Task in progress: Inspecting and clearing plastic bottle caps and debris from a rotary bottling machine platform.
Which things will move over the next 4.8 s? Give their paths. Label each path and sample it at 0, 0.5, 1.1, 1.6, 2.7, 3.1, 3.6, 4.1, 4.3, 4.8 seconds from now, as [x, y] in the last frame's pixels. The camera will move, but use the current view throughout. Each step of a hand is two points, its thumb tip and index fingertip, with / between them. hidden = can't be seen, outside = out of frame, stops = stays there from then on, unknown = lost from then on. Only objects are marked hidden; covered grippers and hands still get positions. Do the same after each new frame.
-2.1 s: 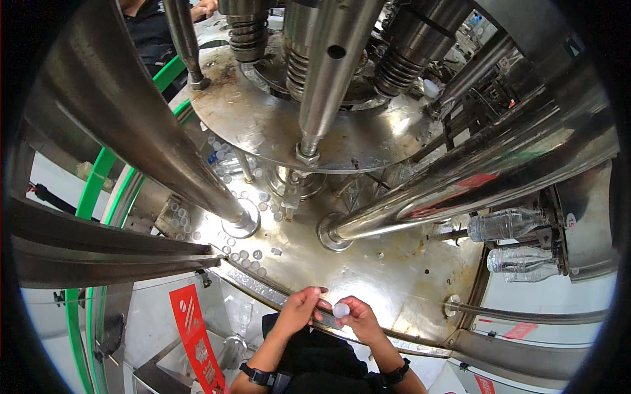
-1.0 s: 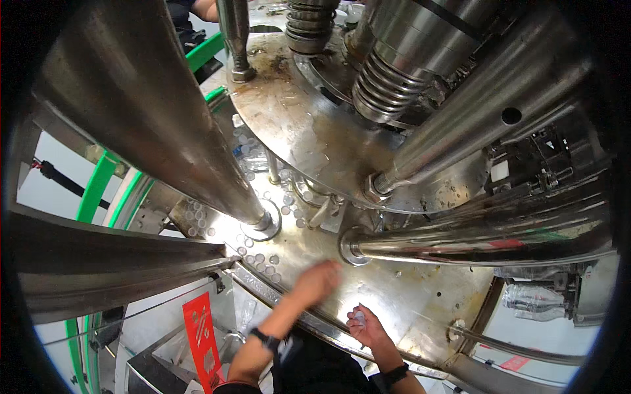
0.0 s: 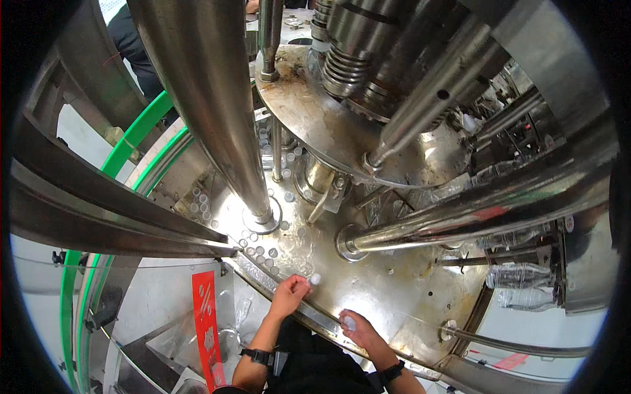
bunch of white bottle caps: [349, 323] [334, 328] [365, 346] [364, 341] [364, 323] [344, 308] [343, 311] [352, 316] [355, 318] [369, 322]
white bottle cap: [314, 279] [324, 317] hidden hidden hidden hidden hidden hidden hidden hidden
pair of white bottle caps: hidden hidden hidden [291, 231] [312, 221] [321, 268] hidden hidden hidden hidden
left hand: [308, 284]/[308, 284] [322, 332]/[320, 327] [291, 263]/[290, 256] [293, 234]/[290, 231] [303, 217]/[306, 214] [331, 273]/[333, 260] [336, 321]/[351, 299] [351, 325]/[362, 301] [353, 325]/[361, 301] [295, 283]/[293, 277]
right hand: [346, 312]/[341, 316] [329, 324]/[323, 323] [362, 335]/[356, 332] [358, 340]/[355, 329] [364, 312]/[357, 317] [351, 294]/[338, 300] [353, 295]/[337, 297] [360, 304]/[345, 302] [364, 306]/[349, 302] [374, 315]/[369, 313]

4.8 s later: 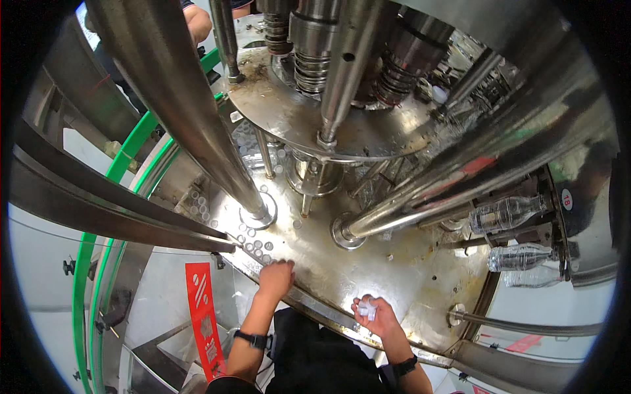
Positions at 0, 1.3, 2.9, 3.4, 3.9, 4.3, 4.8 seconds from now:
bunch of white bottle caps: [367, 309] [355, 311] [357, 329] [359, 325] [366, 325] [365, 323] [378, 326]
left hand: [290, 274]/[288, 269] [334, 275]/[337, 263] [343, 331]/[340, 317] [322, 274]/[303, 239] [291, 222]/[279, 192] [307, 254]/[303, 240] [336, 236]/[338, 226]
right hand: [371, 302]/[366, 300] [363, 290]/[352, 305] [352, 314]/[341, 318] [360, 313]/[347, 313] [369, 315]/[355, 312] [369, 311]/[354, 308] [386, 316]/[372, 311]

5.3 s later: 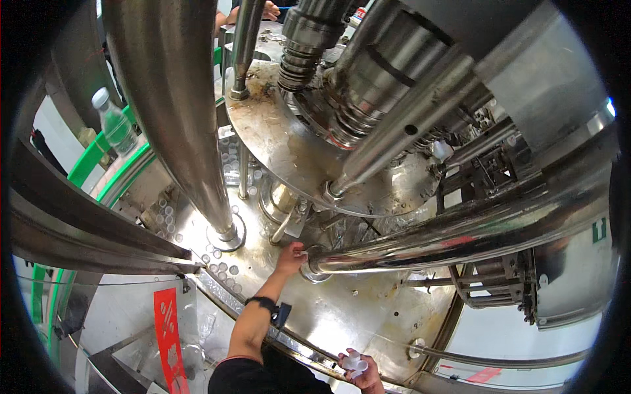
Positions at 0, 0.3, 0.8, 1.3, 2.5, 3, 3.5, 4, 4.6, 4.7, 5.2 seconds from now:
bunch of white bottle caps: [354, 365] [347, 354] [341, 346] [345, 348] [348, 346] [345, 351] [337, 342] [343, 342] [348, 348] stops
small bunch of white bottle caps: hidden hidden hidden hidden hidden hidden hidden hidden [288, 298] [287, 300] [262, 273]
white bottle cap: [303, 253] [316, 292] [329, 348] hidden hidden hidden hidden hidden hidden hidden hidden
left hand: [305, 256]/[303, 245] [315, 300]/[316, 278] [330, 359]/[335, 343] [288, 309]/[287, 296] [240, 276]/[240, 272] [265, 294]/[274, 288] [316, 340]/[323, 327] [287, 305]/[288, 296] [285, 303]/[287, 291] [285, 303]/[286, 291] [264, 279]/[264, 267]
right hand: [363, 356]/[349, 350] [354, 344]/[340, 339] [351, 332]/[334, 327] [356, 335]/[341, 332] [357, 335]/[345, 331] [357, 341]/[342, 337] [346, 331]/[334, 326] [354, 332]/[345, 328] [361, 338]/[352, 333] stops

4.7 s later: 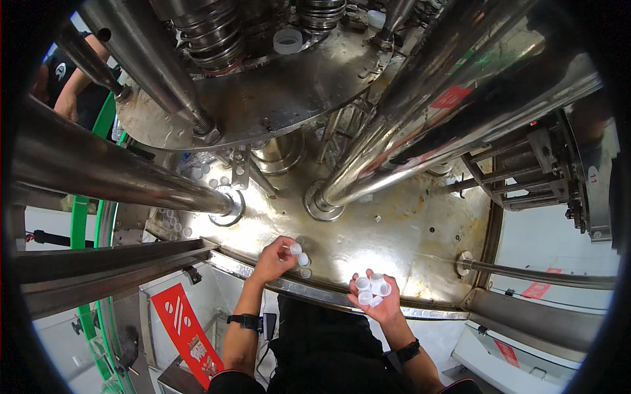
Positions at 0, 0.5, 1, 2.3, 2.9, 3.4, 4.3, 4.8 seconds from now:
bunch of white bottle caps: [372, 289] [373, 293] [372, 293] [415, 333] [402, 361] [397, 354] [358, 318] [353, 317]
clear plastic bag: hidden hidden hidden hidden [336, 307] [336, 307] [341, 299] [337, 326]
small bunch of white bottle caps: [298, 253] [269, 234] [280, 238] [371, 319] [335, 334] [335, 315] hidden hidden
left hand: [296, 258]/[294, 245] [273, 239]/[269, 228] [285, 250]/[286, 237] [373, 325]/[378, 313] [338, 337]/[336, 330] [341, 316]/[335, 313] [324, 317]/[323, 315] [349, 367]/[344, 365]
right hand: [384, 275]/[370, 272] [384, 278]/[372, 276] [383, 279]/[371, 276] [429, 324]/[422, 319] [408, 354]/[400, 353] [406, 347]/[396, 347] [358, 309]/[352, 312] [352, 310]/[351, 310]

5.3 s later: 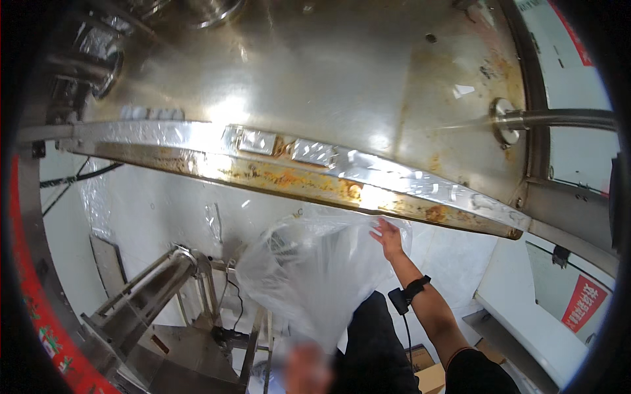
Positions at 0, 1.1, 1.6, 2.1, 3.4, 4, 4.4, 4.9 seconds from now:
clear plastic bag: [314, 271] [387, 282] [393, 283] [312, 301] [428, 319] [408, 270] [390, 282] [466, 320]
left hand: [329, 369]/[322, 370] [259, 363]/[245, 352] [319, 363]/[304, 365] [215, 348]/[219, 343] [420, 296]/[418, 275] [319, 246]/[279, 229] [320, 206]/[306, 193] [489, 222]/[486, 184]
right hand: [377, 221]/[375, 220] [498, 254]/[493, 253] [420, 290]/[405, 287] [375, 292]/[373, 288] [448, 359]/[453, 360] [451, 326]/[445, 325] [444, 343]/[441, 340] [508, 333]/[511, 332]

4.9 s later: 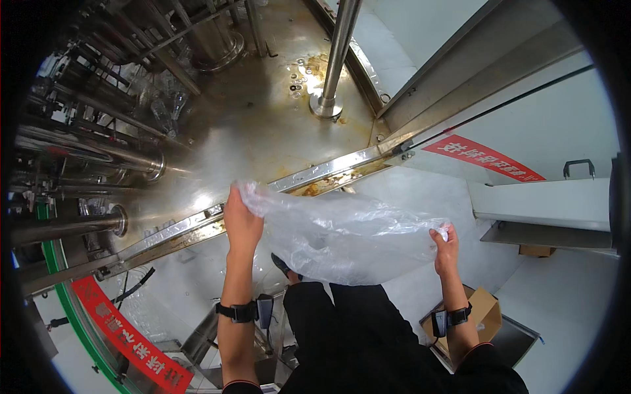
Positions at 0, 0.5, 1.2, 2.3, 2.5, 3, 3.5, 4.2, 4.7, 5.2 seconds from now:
clear plastic bag: [345, 238] [325, 224] [306, 263] [271, 283] [262, 270] [249, 268] [262, 268] [280, 255] stops
left hand: [262, 195]/[248, 187] [269, 250]/[253, 248] [272, 310]/[266, 299] [239, 315]/[233, 310] [232, 325]/[219, 321] [244, 317]/[221, 310] [259, 298]/[240, 287] [291, 282]/[287, 275] [292, 302]/[284, 293] [270, 327]/[258, 321]
right hand: [433, 229]/[437, 228] [405, 225]/[401, 223] [441, 228]/[431, 224] [305, 260]/[305, 244] [293, 212]/[301, 197] [295, 266]/[291, 240] [288, 265]/[284, 255] [308, 252]/[305, 247] [318, 276]/[313, 271] [373, 247]/[371, 239]

